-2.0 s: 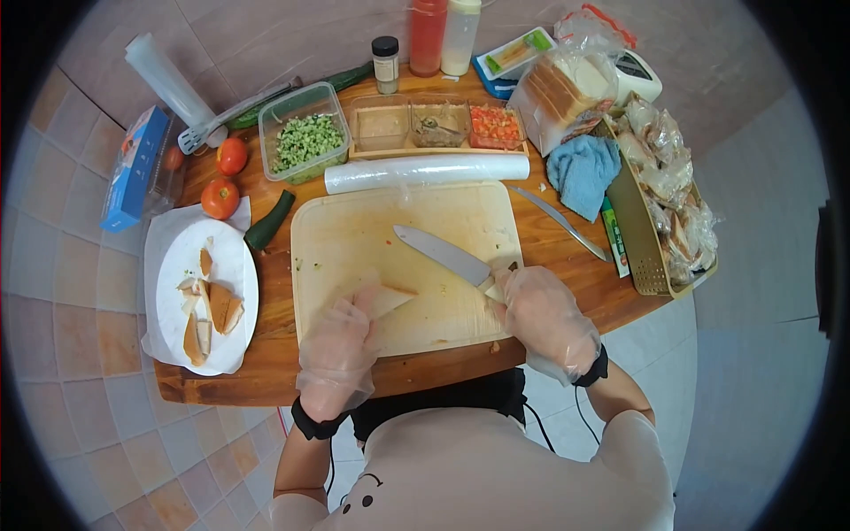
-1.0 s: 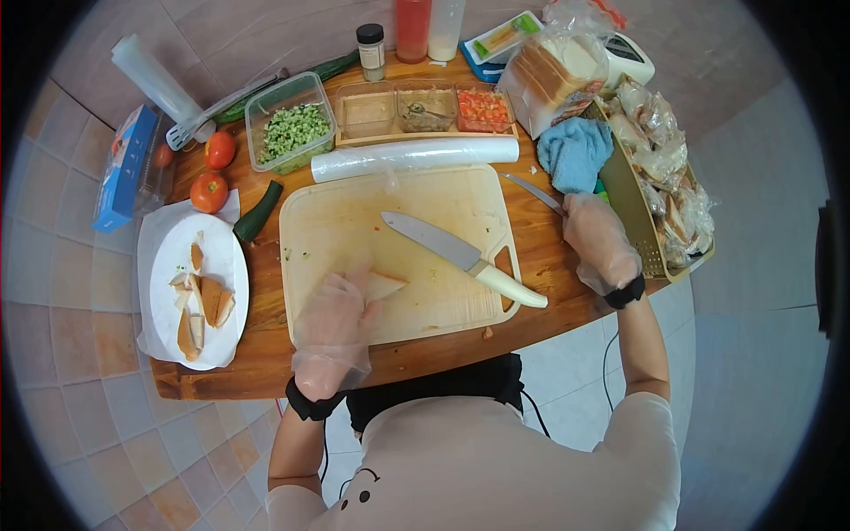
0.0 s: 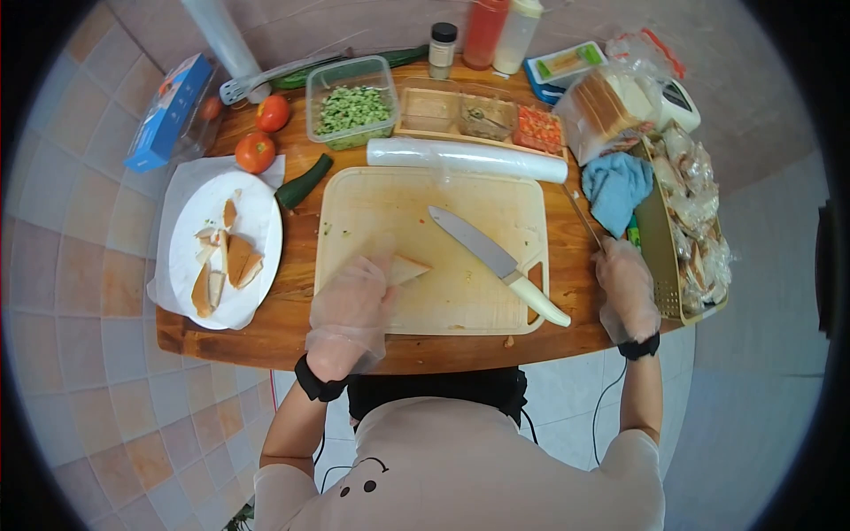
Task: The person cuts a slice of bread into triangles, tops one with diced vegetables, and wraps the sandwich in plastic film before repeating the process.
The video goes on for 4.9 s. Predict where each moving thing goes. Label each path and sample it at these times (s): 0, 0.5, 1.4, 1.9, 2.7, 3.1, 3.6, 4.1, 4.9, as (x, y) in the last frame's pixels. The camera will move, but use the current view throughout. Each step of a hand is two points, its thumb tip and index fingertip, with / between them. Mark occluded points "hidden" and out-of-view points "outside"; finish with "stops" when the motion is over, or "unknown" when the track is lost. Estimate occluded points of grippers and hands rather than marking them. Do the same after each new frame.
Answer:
chef's knife with cream handle: (499, 262) (497, 254) (380, 84) (514, 243) (453, 123) (407, 92) (405, 107) (389, 117) (466, 212)
slim steel table knife: (588, 223) (537, 207) stops
left hand: (392, 288)/(382, 248) (385, 293)/(373, 255) (300, 190)/(281, 152) (220, 114)/(225, 93) (293, 99)/(276, 85) (311, 131)/(326, 111) (324, 114)/(321, 111) (324, 116)/(319, 114) (287, 206)/(282, 164)
right hand: (600, 254)/(606, 249) (528, 301)/(525, 263) (397, 76)/(451, 105) (547, 264)/(544, 257) (492, 143)/(501, 133) (428, 88)/(439, 85) (405, 101)/(449, 110) (395, 109)/(431, 132) (493, 210)/(504, 222)

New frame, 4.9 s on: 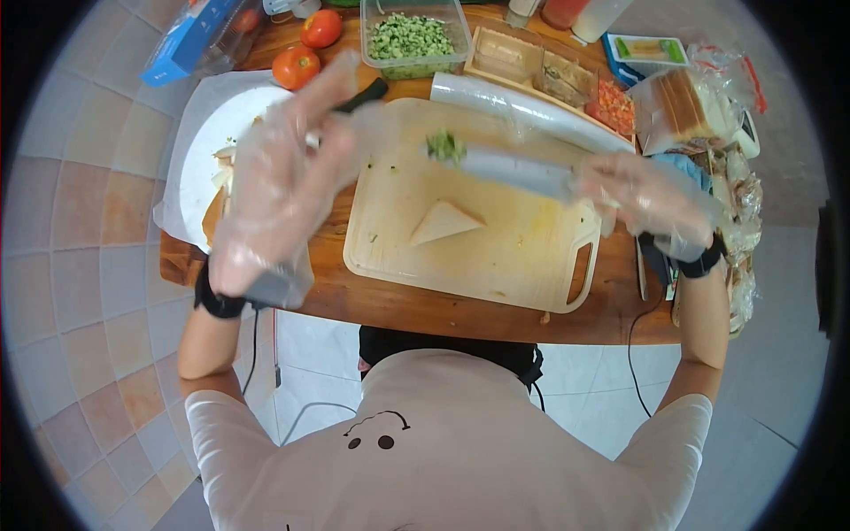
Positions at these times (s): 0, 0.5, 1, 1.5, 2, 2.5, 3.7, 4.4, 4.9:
chef's knife with cream handle: (538, 175) (530, 235) (535, 235) (550, 241) (535, 229) (532, 234) (525, 227) (546, 225) (539, 238)
scoop of diced cucumber: (445, 147) (446, 219) (455, 228) (441, 222) (451, 217) (439, 221) (431, 227) (443, 218) (442, 219)
left hand: (344, 129)/(342, 78) (418, 243)/(423, 186) (423, 238)/(454, 208) (402, 239)/(418, 202) (413, 254)/(422, 208) (422, 252)/(414, 209) (400, 261)/(394, 237) (420, 278)/(421, 230) (440, 274)/(472, 223)
right hand: (575, 183)/(573, 195) (555, 237)/(565, 239) (559, 237)/(568, 244) (582, 243)/(587, 255) (571, 251)/(575, 231) (569, 255)/(574, 238) (561, 235)/(564, 227) (580, 236)/(581, 237) (571, 253)/(570, 250)

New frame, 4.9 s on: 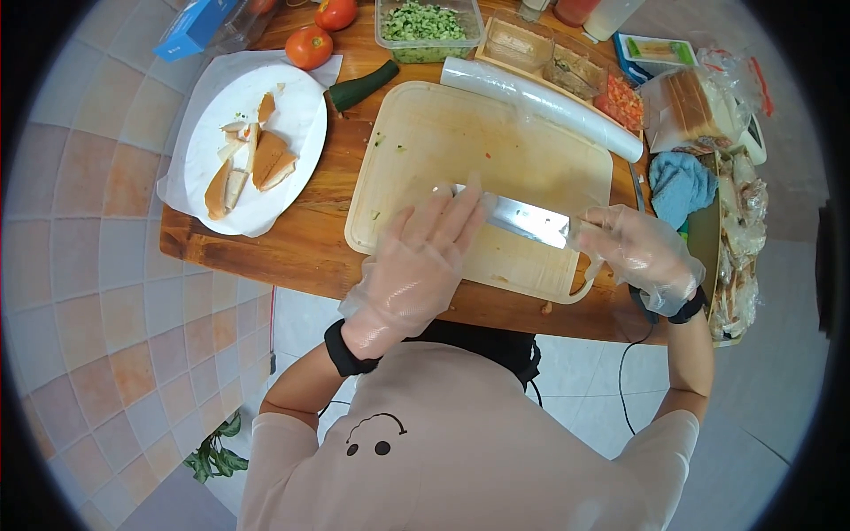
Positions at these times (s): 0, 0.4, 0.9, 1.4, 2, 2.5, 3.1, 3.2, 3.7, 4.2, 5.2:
chef's knife with cream handle: (545, 226) (551, 218) (606, 218) (588, 187) stops
narrow brown bread crust wedge: (216, 191) (216, 191) (216, 191) (216, 191) (216, 191) (212, 190) (196, 167) (207, 164) (204, 186) stops
small triangular bread piece with crust: (252, 145) (252, 145) (252, 145) (252, 145) (252, 145) (252, 145) (252, 145) (252, 145) (252, 145) (242, 150) (376, 249)
left hand: (442, 254)/(477, 202) (427, 254)/(452, 208) (404, 253)/(389, 198) (405, 247)/(402, 211) (338, 238)/(336, 207) (214, 208)/(194, 182) (185, 190)/(180, 175) (201, 185)/(200, 165) (241, 190)/(235, 172) (218, 166)/(212, 151) (342, 249)/(340, 217)
right hand: (577, 237)/(576, 237) (588, 239)/(587, 239) (622, 272)/(629, 233) (503, 225)/(489, 188) (475, 217)/(455, 166) (552, 243)/(557, 212) (559, 259)/(558, 227) (560, 261)/(559, 231) (557, 260)/(552, 236) (558, 261)/(556, 241) (459, 292)/(454, 252)

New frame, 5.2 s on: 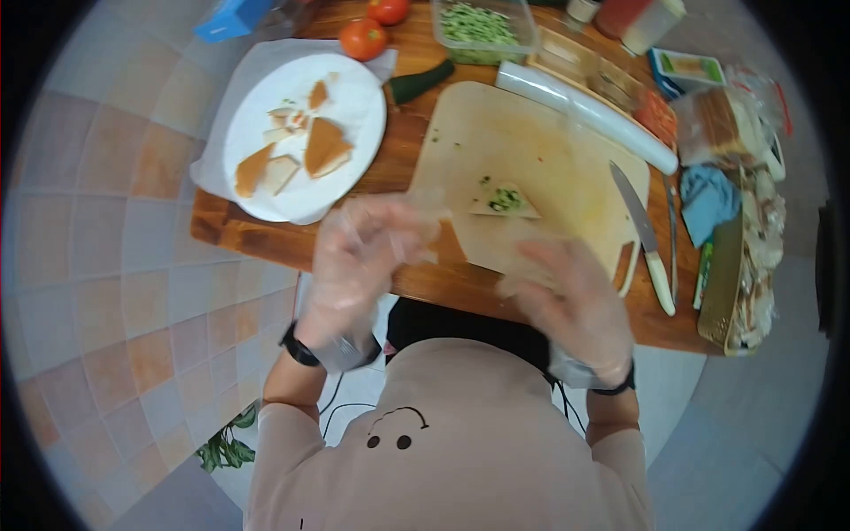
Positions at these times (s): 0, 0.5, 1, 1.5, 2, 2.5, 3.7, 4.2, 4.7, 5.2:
broad brown bread crust piece: (327, 146) (327, 146) (327, 146) (327, 146) (327, 146) (327, 146) (330, 154) (319, 142) (506, 265) (529, 205)
small triangular bread piece with crust: (445, 242) (522, 209) (506, 214) (475, 219) (241, 148) (263, 135) stops
left hand: (414, 239)/(412, 207) (445, 237)/(445, 206) (467, 245)/(462, 200) (455, 240)/(449, 199) (231, 158)/(229, 150) (331, 157)/(310, 127) (337, 162)/(328, 143) (306, 138)/(306, 144) (485, 256)/(501, 247) (443, 210)/(440, 177)
right hand: (524, 288)/(524, 248) (557, 222)/(545, 206) (538, 223)/(528, 213) (503, 235)/(500, 210) (593, 225)/(591, 204) (619, 229)/(617, 211) (630, 237)/(629, 222) (631, 242)/(629, 228) (529, 270)/(518, 248) (550, 192)/(540, 184)

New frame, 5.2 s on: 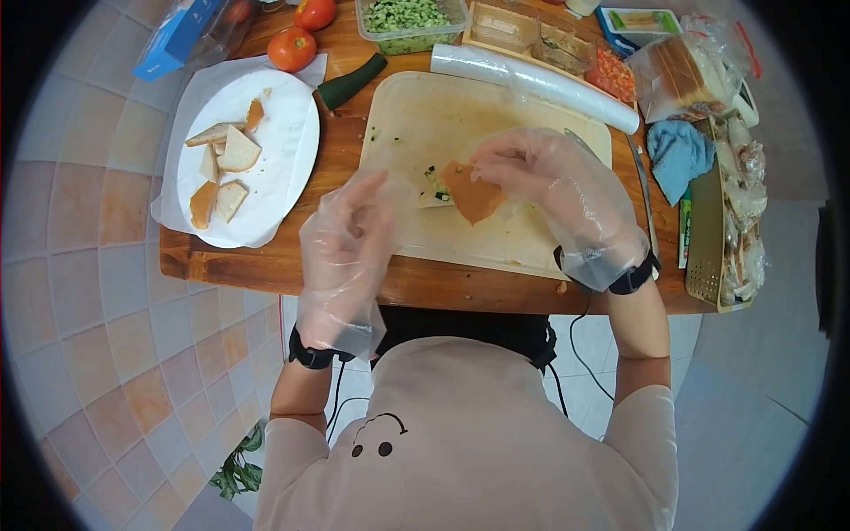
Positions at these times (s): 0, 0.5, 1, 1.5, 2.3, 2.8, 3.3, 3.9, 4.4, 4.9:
broad brown bread crust piece: (473, 191) (446, 201) (445, 216) (466, 215) (448, 185) (463, 222) (469, 189) (452, 184) (459, 188) (457, 189)
left hand: (384, 211)/(376, 177) (417, 192)/(416, 170) (443, 237)/(436, 193) (390, 208)/(389, 179) (422, 240)/(415, 167) (430, 229)/(434, 184) (425, 227)/(410, 180) (429, 230)/(420, 166) (436, 212)/(447, 173) (436, 215)/(444, 181)
right hand: (491, 174)/(482, 166) (491, 167)/(481, 173) (482, 221)/(478, 212) (499, 233)/(489, 203) (490, 220)/(469, 189) (502, 205)/(482, 188) (480, 202)/(475, 191) (466, 186)/(473, 175) (484, 181)/(495, 157) (475, 216)/(476, 190)

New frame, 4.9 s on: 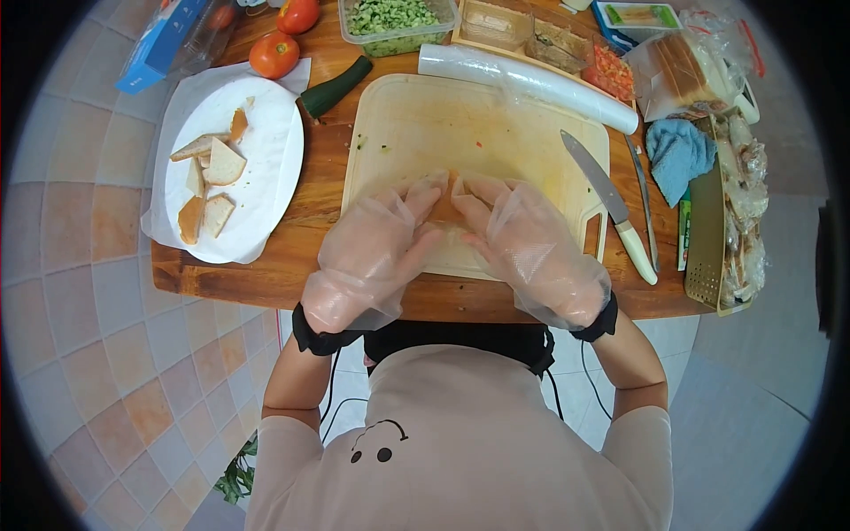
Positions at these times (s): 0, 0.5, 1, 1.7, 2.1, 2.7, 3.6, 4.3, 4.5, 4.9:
chef's knife with cream handle: (612, 203) (612, 203) (612, 203) (612, 203) (612, 203) (614, 182) (676, 146) (666, 94) (660, 95) (656, 100)
left hand: (426, 227)/(433, 191) (426, 212)/(427, 190) (346, 228)/(348, 190) (345, 255)/(346, 231) (356, 261)/(356, 238) (376, 254)/(378, 234) (371, 225)/(377, 194) (607, 69)/(605, 59) (605, 69)/(606, 64) (610, 70)/(613, 59)
right hand: (467, 228)/(467, 201) (463, 222)/(464, 198) (546, 205)/(539, 171) (571, 162)/(573, 146) (616, 151)/(626, 146) (618, 211)/(626, 214) (686, 189)/(676, 182) (709, 121)/(703, 116) (696, 124)/(689, 116) (679, 132)/(677, 124)

